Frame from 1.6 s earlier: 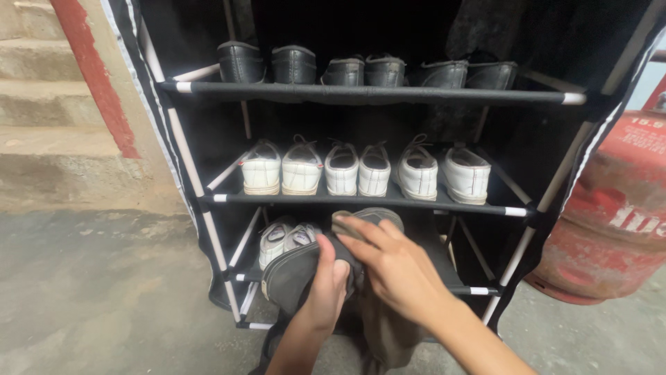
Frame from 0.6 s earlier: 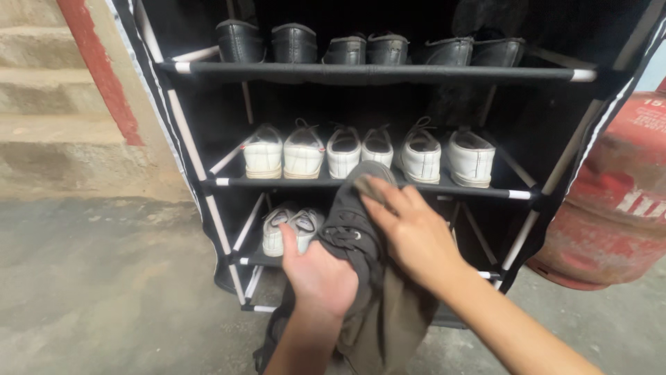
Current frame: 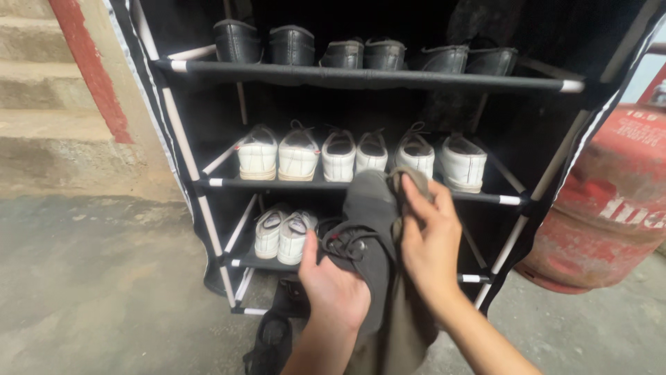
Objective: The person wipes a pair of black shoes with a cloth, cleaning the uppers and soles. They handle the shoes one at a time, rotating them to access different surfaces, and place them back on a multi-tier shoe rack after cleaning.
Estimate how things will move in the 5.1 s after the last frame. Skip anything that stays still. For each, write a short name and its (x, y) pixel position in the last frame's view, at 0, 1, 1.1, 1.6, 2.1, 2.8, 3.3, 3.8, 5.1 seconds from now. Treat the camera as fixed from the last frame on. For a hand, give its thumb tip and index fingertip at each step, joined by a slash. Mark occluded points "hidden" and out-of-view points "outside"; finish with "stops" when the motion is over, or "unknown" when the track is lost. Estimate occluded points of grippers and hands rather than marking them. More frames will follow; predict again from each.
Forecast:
black canvas lace-up shoe: (364, 240) (355, 255) (343, 253) (372, 245) (346, 223) (348, 214) (341, 247) (336, 239) (358, 301)
olive-brown cloth: (406, 307) (390, 276) (379, 301) (412, 261) (376, 272) (371, 293) (402, 221) (386, 294) (377, 256)
left hand: (309, 230)/(354, 213) (317, 250)/(350, 234) (300, 254)/(333, 233) (345, 244)/(369, 227) (297, 219)/(342, 202) (301, 225)/(345, 201) (407, 248)/(383, 261) (345, 296)/(352, 287) (360, 282)/(360, 277)
right hand: (411, 210)/(405, 177) (401, 263)/(395, 251) (383, 308)/(379, 296) (434, 180)/(439, 165) (372, 268)/(391, 230) (376, 285)/(380, 272) (399, 235)/(400, 219) (410, 255)/(411, 243) (375, 272)/(372, 247)

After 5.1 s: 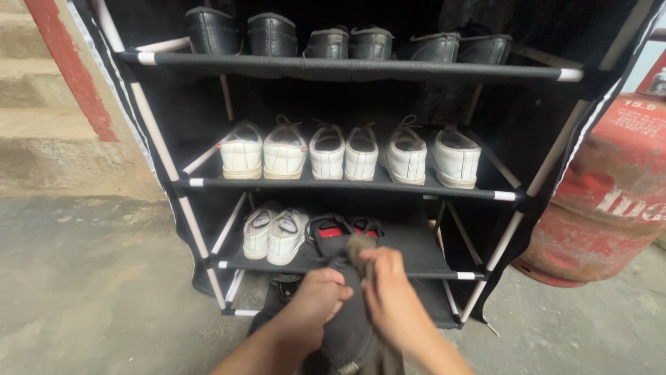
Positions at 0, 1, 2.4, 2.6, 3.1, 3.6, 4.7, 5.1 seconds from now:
black canvas lace-up shoe: (349, 310) (328, 235) (351, 264) (344, 298) (319, 316) (312, 274) (306, 269) (303, 285)
olive-brown cloth: (366, 266) (326, 268) (355, 292) (354, 332) (337, 336) (329, 332) (310, 292) (288, 218)
left hand: (351, 290)/(351, 284) (321, 240)/(319, 240) (345, 245)/(357, 244) (326, 208)/(371, 234) (311, 187)/(356, 206) (237, 186)/(313, 212) (285, 205)/(293, 225) (281, 205)/(298, 217)
right hand: (365, 283)/(361, 255) (343, 285)/(339, 265) (376, 250)/(371, 225) (371, 244)/(361, 229) (336, 249)/(334, 223) (326, 274)/(299, 250) (332, 318)/(323, 301) (324, 259)/(308, 250)

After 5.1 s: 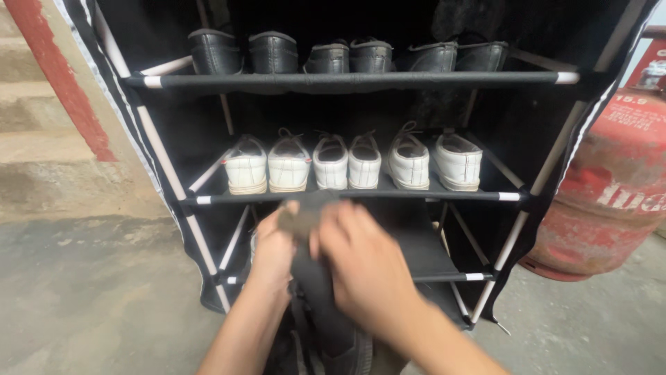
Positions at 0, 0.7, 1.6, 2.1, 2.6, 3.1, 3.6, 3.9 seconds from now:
black canvas lace-up shoe: (317, 286) (301, 268) (305, 268) (299, 259) (306, 240) (320, 266) (361, 243) (370, 248)
olive-brown cloth: (302, 221) (291, 235) (304, 291) (295, 332) (298, 254) (320, 220) (398, 318) (406, 323)
left hand: (291, 207)/(309, 219) (264, 184)/(289, 185) (288, 197)/(307, 198) (263, 196)/(285, 193) (280, 191)/(302, 190) (290, 191)/(311, 196) (317, 179)/(341, 205) (355, 226)/(346, 217)
right hand: (340, 260)/(324, 252) (335, 273)/(320, 264) (347, 303)/(329, 298) (327, 334)/(322, 336) (343, 291)/(328, 286) (350, 245)/(341, 229) (381, 307)/(417, 265) (412, 266)/(444, 232)

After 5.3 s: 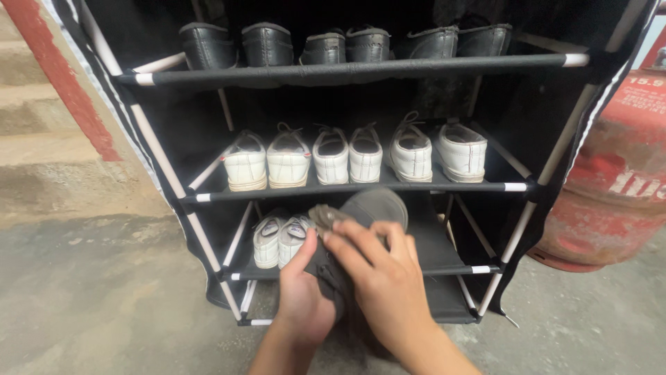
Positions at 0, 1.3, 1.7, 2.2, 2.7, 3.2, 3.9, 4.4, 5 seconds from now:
black canvas lace-up shoe: (338, 266) (325, 253) (328, 257) (328, 257) (329, 250) (316, 260) (327, 274) (308, 282) (312, 285)
olive-brown cloth: (328, 219) (376, 346) (376, 332) (355, 333) (388, 329) (385, 328) (404, 336) (379, 357) (383, 349)
left hand: (308, 231)/(338, 223) (260, 223)/(328, 213) (304, 238)/(339, 229) (318, 241)/(346, 233) (332, 256)/(351, 253) (363, 254)/(366, 254) (368, 290)/(363, 288) (357, 299)/(364, 288) (361, 303)/(365, 274)
right hand: (355, 263)/(332, 232) (385, 273)/(352, 238) (382, 251)/(357, 217) (350, 243)/(351, 219) (371, 234)/(366, 225) (370, 228)/(363, 217) (385, 241)/(377, 230) (352, 296)/(330, 286) (365, 283)/(344, 274)

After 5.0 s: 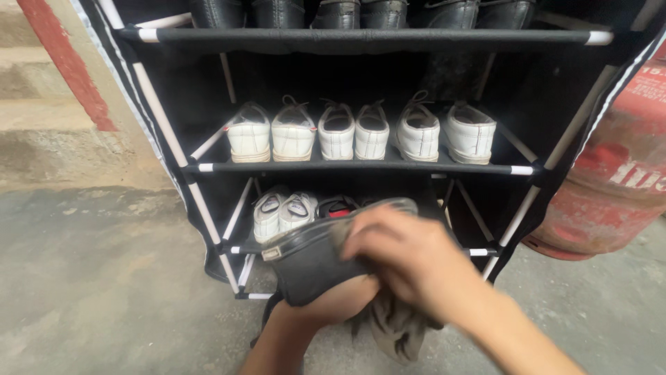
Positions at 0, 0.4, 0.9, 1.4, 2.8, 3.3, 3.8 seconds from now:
black canvas lace-up shoe: (325, 258) (325, 262) (333, 262) (338, 257) (364, 231) (349, 251) (364, 258)
olive-brown cloth: (398, 323) (395, 335) (404, 337) (411, 316) (419, 304) (388, 323) (420, 314)
left hand: (374, 278)/(379, 250) (386, 273)/(387, 265) (379, 273)/(381, 265) (381, 268)/(379, 267) (309, 203)/(328, 229) (305, 236)/(355, 223) (312, 257)/(364, 244)
right hand: (380, 258)/(360, 247) (371, 280)/(352, 268) (384, 268)/(367, 252) (407, 239)/(388, 225) (411, 205)/(390, 191) (380, 246)/(368, 231) (400, 209)/(396, 204)

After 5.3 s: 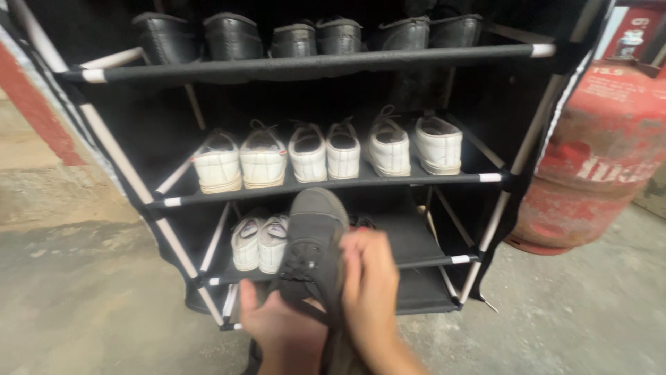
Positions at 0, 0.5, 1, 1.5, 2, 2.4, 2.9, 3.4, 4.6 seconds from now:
black canvas lace-up shoe: (310, 260) (324, 258) (342, 269) (338, 273) (326, 294) (320, 262) (328, 312) (317, 294) hidden
olive-brown cloth: (341, 333) (366, 347) (392, 330) (396, 339) (409, 356) (362, 358) (388, 353) (364, 348) (419, 318)
left hand: (245, 281)/(298, 250) (250, 256)/(313, 247) (268, 263)/(346, 252) (303, 258)/(351, 247) (379, 314)/(372, 303) (343, 313)/(346, 316) outside (333, 361)/(333, 360) outside
right hand: (354, 251)/(350, 246) (354, 239)/(347, 231) (375, 221)/(366, 213) (380, 229)/(375, 221) (382, 249)/(376, 244) (360, 264)/(354, 256) (298, 268)/(291, 262) (341, 277)/(333, 273) (349, 362)/(338, 363)

